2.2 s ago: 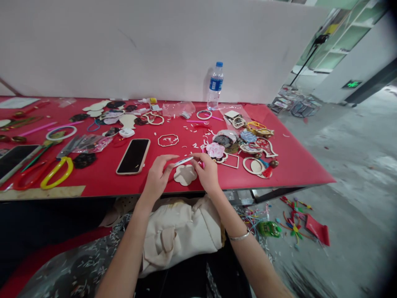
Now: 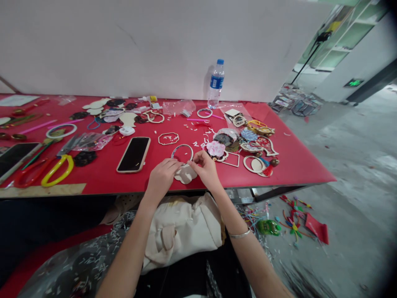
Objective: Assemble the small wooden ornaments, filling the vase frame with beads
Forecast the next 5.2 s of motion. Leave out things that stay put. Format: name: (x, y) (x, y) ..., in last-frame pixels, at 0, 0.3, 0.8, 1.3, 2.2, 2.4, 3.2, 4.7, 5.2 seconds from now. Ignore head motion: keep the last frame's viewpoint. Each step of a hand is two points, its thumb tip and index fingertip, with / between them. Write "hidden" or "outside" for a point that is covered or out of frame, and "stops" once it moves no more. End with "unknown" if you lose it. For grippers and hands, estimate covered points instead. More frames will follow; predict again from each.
flower-shaped wooden cutout: (185, 174) (185, 174) (185, 174) (185, 174) (179, 165) (185, 165) (190, 173) stops
thin wooden ring frame: (182, 155) (182, 158) (167, 159) (163, 158) (166, 161) stops
thin white tape strip: hidden hidden (189, 165) (189, 159) (194, 155) (195, 155) (193, 159) (192, 160) hidden
left hand: (179, 168)/(184, 164) (178, 166)/(180, 165) (171, 162)/(172, 167) (170, 162)/(170, 163) (183, 166)/(179, 157) (189, 164)/(185, 157) (192, 166)/(193, 162) (189, 163)/(189, 166) (188, 163)/(188, 167)
right hand: (190, 161)/(195, 161) (193, 158)/(197, 159) (188, 166)/(194, 164) (199, 157)/(203, 157) (200, 157)/(208, 152) (205, 155)/(211, 151) (201, 156)/(207, 152) (191, 160)/(192, 163) (192, 161)/(193, 165)

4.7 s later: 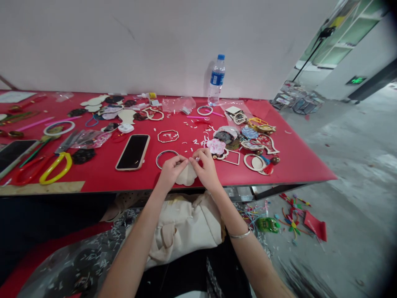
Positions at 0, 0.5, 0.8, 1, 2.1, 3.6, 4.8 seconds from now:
flower-shaped wooden cutout: (187, 173) (187, 173) (187, 173) (186, 174) (186, 165) stops
thin white tape strip: (192, 158) hidden hidden hidden (197, 149) (192, 154) (193, 154)
left hand: (189, 161)/(189, 164) (188, 161)/(187, 165) (187, 161)/(186, 164) (185, 159)/(184, 164) (185, 158)/(190, 153) (186, 159)/(192, 160) (187, 161)/(193, 161)
right hand: (191, 158)/(192, 160) (192, 158)/(193, 162) (191, 158)/(192, 162) (192, 158)/(192, 162) (191, 156)/(195, 147) (190, 163)/(190, 154) (191, 165)/(191, 154)

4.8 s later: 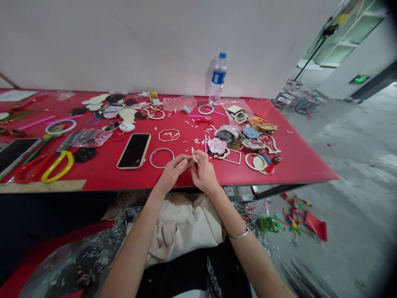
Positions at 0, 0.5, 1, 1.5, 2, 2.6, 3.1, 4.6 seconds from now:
flower-shaped wooden cutout: (190, 163) (190, 163) (180, 165) (180, 165) (182, 167) (183, 163) (185, 165) (187, 166)
thin white tape strip: (194, 153) (194, 153) (202, 148) (198, 147) (197, 148) (200, 149) stops
left hand: (188, 160)/(194, 160) (190, 161)/(195, 161) (174, 151)/(186, 150) (171, 150)/(185, 151) (177, 152)/(188, 155) (175, 155)/(184, 150) (180, 156)/(184, 152) (186, 159)/(184, 154)
right hand: (192, 164)/(192, 153) (193, 164)/(192, 154) (199, 156)/(201, 145) (196, 153)/(196, 145) (191, 155)/(194, 146) (190, 156)/(197, 145) stops

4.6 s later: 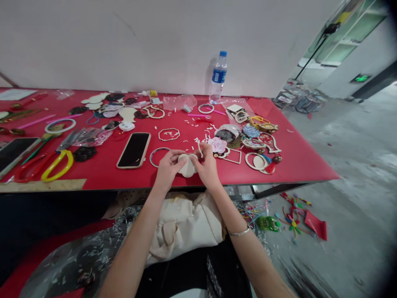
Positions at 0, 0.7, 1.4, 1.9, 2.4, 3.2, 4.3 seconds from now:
thin white tape strip: (200, 149) (187, 159) (183, 158) (184, 158) (186, 159) (190, 157) (194, 148)
left hand: (186, 158)/(184, 154) (191, 165)/(190, 154) (186, 160)/(185, 154) (182, 158)/(182, 154) (186, 159)/(183, 155) (186, 157)/(179, 150) (180, 154)/(190, 148)
right hand: (192, 156)/(198, 145) (191, 158)/(190, 161) (187, 159)/(188, 161) (191, 157)/(193, 162) (191, 157)/(193, 163) (192, 157)/(191, 159) (191, 154)/(192, 143)

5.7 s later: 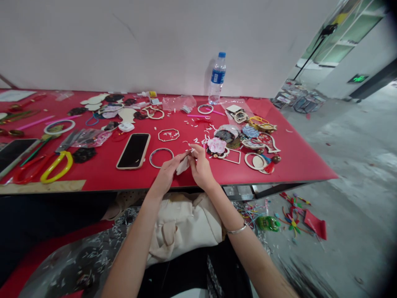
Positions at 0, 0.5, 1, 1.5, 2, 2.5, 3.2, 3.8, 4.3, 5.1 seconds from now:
left hand: (180, 157)/(188, 151) (183, 160)/(188, 152) (183, 159)/(190, 153) (183, 159)/(190, 152) (183, 159)/(189, 153) (184, 159)/(190, 153) (177, 153)/(183, 149) (173, 150)/(179, 153) (175, 152)/(184, 149) (187, 163)/(184, 150)
right hand: (190, 157)/(189, 146) (190, 156)/(189, 145) (191, 158)/(191, 147) (191, 157)/(190, 148) (191, 157)/(190, 147) (191, 158)/(191, 149) (195, 155)/(198, 145) (191, 153)/(195, 140) stops

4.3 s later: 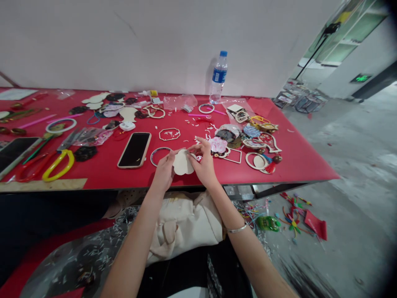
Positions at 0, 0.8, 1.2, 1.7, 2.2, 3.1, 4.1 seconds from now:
left hand: (176, 151)/(184, 149) (187, 162)/(185, 149) (185, 159)/(181, 151) (183, 155)/(182, 154) (185, 159)/(183, 153) (185, 158)/(183, 153) (182, 156)/(181, 155)

